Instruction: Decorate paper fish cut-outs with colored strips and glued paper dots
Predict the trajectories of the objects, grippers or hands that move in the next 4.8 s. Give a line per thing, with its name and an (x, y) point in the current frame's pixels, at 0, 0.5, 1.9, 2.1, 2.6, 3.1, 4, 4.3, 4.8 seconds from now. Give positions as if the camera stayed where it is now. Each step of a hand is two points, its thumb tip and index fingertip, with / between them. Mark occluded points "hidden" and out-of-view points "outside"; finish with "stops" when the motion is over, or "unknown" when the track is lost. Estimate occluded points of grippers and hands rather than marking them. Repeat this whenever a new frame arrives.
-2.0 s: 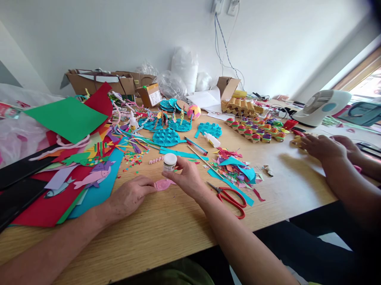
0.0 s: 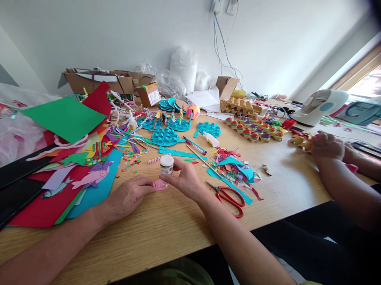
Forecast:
right hand: (161, 176)/(160, 167) (155, 179)/(157, 173) (160, 176)/(159, 168) (157, 178)/(158, 170) (154, 177)/(155, 171) (154, 180)/(156, 172) (164, 174)/(165, 168) stops

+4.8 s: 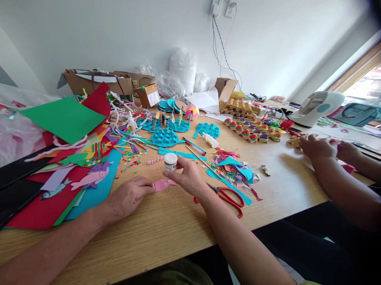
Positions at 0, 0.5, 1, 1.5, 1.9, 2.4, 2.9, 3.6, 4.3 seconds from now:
white glue bottle: (170, 165) (168, 165) (168, 165) (165, 165) (161, 168) (166, 165) (167, 165) (164, 165) (162, 170)
right hand: (164, 173)/(165, 167) (160, 173)/(162, 167) (161, 174)/(162, 167) (158, 173)/(160, 167) (153, 179)/(155, 172) (159, 174)/(159, 168) (160, 174)/(160, 167) (157, 175)/(159, 168) (157, 181)/(159, 176)

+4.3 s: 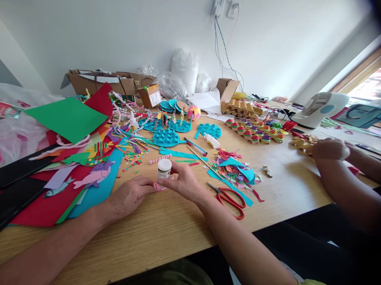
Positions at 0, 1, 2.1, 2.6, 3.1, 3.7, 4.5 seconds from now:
white glue bottle: (164, 169) (180, 158) (192, 145) (198, 139) (193, 137) (197, 141) (197, 141)
left hand: (148, 190)/(164, 190) (144, 188)/(158, 192) (179, 150)/(192, 140) (147, 150)/(152, 151) (147, 158)/(152, 160) (136, 144)/(141, 143) (146, 149)/(150, 151)
right hand: (158, 181)/(160, 175) (179, 156)/(180, 154) (192, 152)/(194, 149) (199, 141)/(203, 142) (197, 142)/(197, 143) (189, 159)/(186, 161) (189, 152)/(186, 155)

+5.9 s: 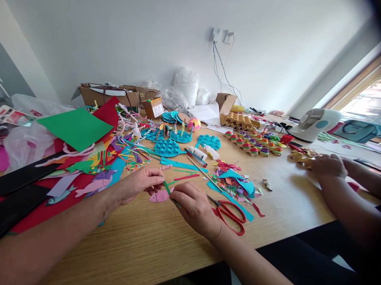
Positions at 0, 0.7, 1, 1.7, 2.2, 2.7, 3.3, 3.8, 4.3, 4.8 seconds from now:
long green paper strip: (170, 192) (169, 189) (173, 194) (171, 189) (176, 205) (162, 202) (159, 201) stops
left hand: (168, 179)/(162, 186) (165, 171)/(161, 177) (169, 176)/(165, 183) (172, 180)/(162, 187) (170, 185)/(161, 189) (168, 193)/(157, 197) (160, 189)/(155, 193) stops
right hand: (175, 197)/(168, 199) (186, 212)/(187, 222) (174, 193)/(172, 195) (178, 194)/(176, 199) (183, 200)/(172, 196) (166, 208)/(167, 214) (162, 211)/(163, 215) stops

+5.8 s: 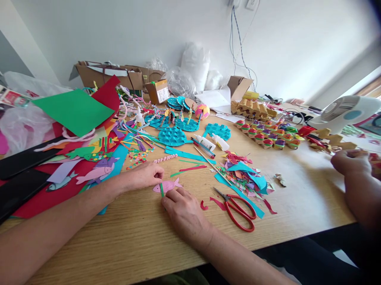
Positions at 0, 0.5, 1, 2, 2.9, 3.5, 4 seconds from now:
long green paper strip: (162, 191) (162, 191) (162, 191) (163, 201) stops
left hand: (159, 180)/(158, 185) (158, 180)/(157, 185) (158, 180)/(157, 184) (157, 180)/(158, 187) (157, 210)/(165, 207) (157, 210)/(165, 209) (140, 183)/(158, 182)
right hand: (166, 203)/(166, 207) (166, 203)/(166, 207) (166, 203)/(166, 208) (176, 192)/(170, 196) (166, 186)/(160, 190) (163, 186)/(160, 189) (169, 190)/(160, 192)

